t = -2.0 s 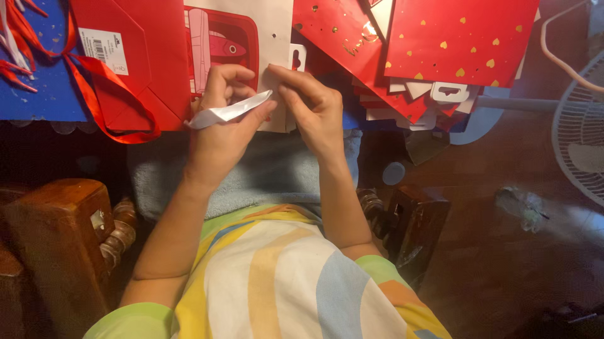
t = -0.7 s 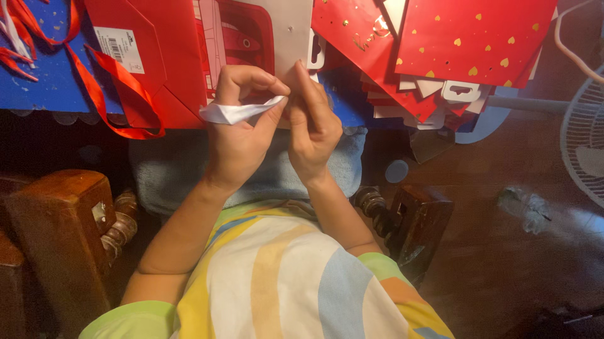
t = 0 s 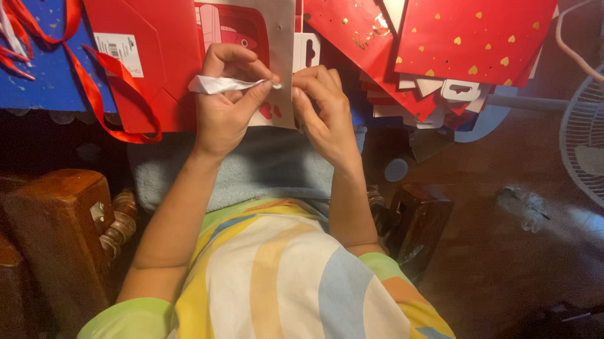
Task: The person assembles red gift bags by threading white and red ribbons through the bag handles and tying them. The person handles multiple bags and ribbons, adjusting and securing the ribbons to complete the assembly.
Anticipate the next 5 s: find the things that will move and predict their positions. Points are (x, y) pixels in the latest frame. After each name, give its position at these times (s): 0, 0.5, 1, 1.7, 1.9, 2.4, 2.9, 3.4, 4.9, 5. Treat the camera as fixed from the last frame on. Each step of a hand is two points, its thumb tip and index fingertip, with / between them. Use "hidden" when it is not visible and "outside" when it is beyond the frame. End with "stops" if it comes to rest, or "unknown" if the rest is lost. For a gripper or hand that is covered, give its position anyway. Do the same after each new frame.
white satin ribbon: (226, 85) (228, 82) (227, 84) (226, 80) (231, 64) (264, 85) (247, 72) (222, 64) (176, 102) (177, 102)
left hand: (268, 84)/(250, 60) (273, 83)/(260, 75) (267, 86)/(257, 83) (261, 82)/(251, 74) (252, 73)/(247, 56) (240, 65)/(251, 58) (231, 62)/(253, 53) (200, 48)/(209, 29) (97, 54)/(136, 48) (97, 56)/(137, 52)
right hand: (295, 90)/(289, 84) (294, 88)/(293, 83) (297, 85)/(293, 86) (285, 90)/(289, 89) (290, 91)/(290, 91) (349, 112)/(357, 95) (280, 86)/(278, 61) (279, 92)/(279, 83) (284, 90)/(281, 81) (284, 88)/(281, 82)

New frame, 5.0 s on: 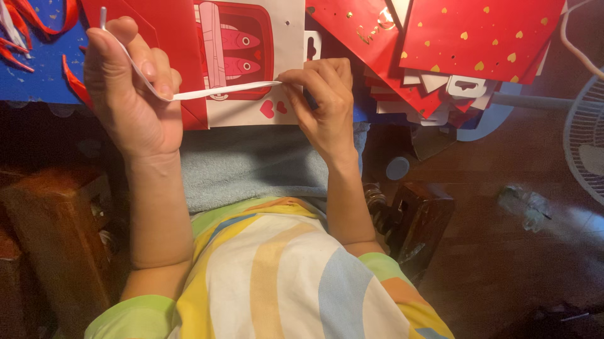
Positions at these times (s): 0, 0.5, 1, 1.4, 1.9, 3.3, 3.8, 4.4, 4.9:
white satin ribbon: (177, 96) (168, 92) (149, 104) (135, 110) (126, 127) (241, 127) (240, 128) (227, 108) (216, 80)
left hand: (97, 48)/(137, 45) (74, 44)/(118, 42) (34, 49)/(90, 38) outside/(52, 45) outside/(25, 95) (258, 26)/(255, 36) (256, 25)/(254, 34) (242, 22)/(237, 3) (233, 28)/(233, 14)
right hand: (286, 83)/(283, 77) (287, 84)/(287, 77) (289, 83)/(286, 76) (290, 84)/(287, 74) (287, 81)/(286, 74) (294, 38)/(291, 10) (278, 31)/(271, 9) (289, 26)/(283, 16) (310, 25)/(303, 20)

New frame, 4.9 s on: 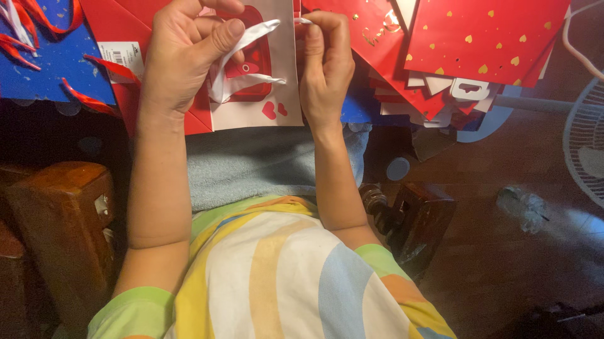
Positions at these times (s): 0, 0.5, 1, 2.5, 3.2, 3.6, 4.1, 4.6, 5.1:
white satin ribbon: (221, 80) (239, 53) (237, 44) (248, 43) (235, 46) (236, 40) (226, 36) (225, 38) (228, 26)
left hand: (239, 28)/(238, 14) (237, 35)/(239, 18) (216, 12)/(232, 15) (275, 47)/(266, 29) (267, 34)/(260, 37) (223, 2)/(264, 29) (198, 30)/(215, 3) (202, 34)/(213, 0) (230, 28)/outside
right hand: (314, 26)/(307, 20) (349, 37)/(340, 25) (383, 41)/(379, 22) (288, 37)/(285, 29) (281, 44)/(279, 30) (286, 41)/(287, 34) (289, 42)/(290, 36) (291, 39)/(291, 33) (297, 38)/(298, 37)

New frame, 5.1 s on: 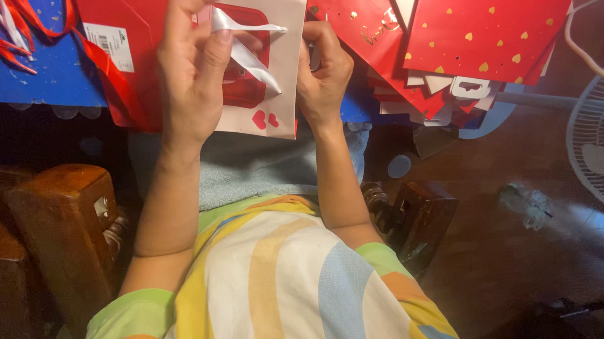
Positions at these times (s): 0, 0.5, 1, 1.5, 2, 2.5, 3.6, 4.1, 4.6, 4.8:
red and white gift bag with fish print: (191, 58) (193, 54) (194, 52) (195, 52) (195, 52) (196, 52) (197, 52) (198, 51) (198, 47) (186, 44)
white satin ribbon: (225, 26) (228, 44) (239, 34) (253, 39) (267, 38) (272, 36) (322, 31) (334, 35) (331, 52) (317, 52)
left hand: (226, 29)/outside (260, 60)/(242, 15) (264, 69)/(255, 22) (260, 65)/(257, 25) (272, 63)/(259, 22) (271, 69)/(263, 23) (284, 86)/(272, 25) (297, 79)/(278, 32) (290, 71)/(277, 24) (267, 65)/(267, 35)
right hand: (295, 37)/(296, 36) (304, 27)/(303, 29) (325, 30)/(316, 27) (342, 34)/(334, 27) (354, 38)/(347, 29) (303, 31)/(309, 22) (349, 41)/(352, 41) (363, 44)/(364, 42) (357, 53)/(360, 46) (338, 61)/(340, 52)

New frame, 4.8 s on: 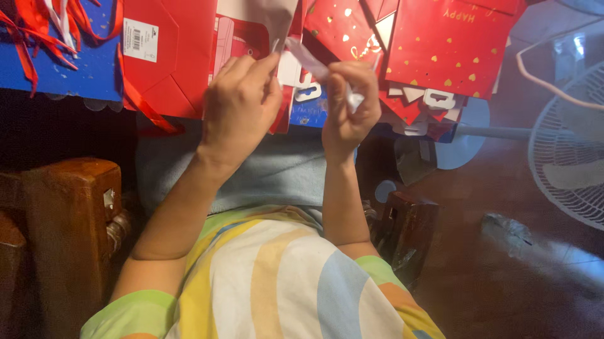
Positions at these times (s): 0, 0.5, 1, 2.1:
red and white gift bag with fish print: (208, 57) (232, 48) (280, 66) outside
white satin ribbon: (316, 68) (264, 66) (305, 4) hidden
left hand: (273, 79)/(275, 53) (213, 74)/(216, 53) (227, 27)/outside outside
right hand: (334, 75)/(335, 69) (277, 95)/(273, 77) (257, 114)/(319, 41) outside

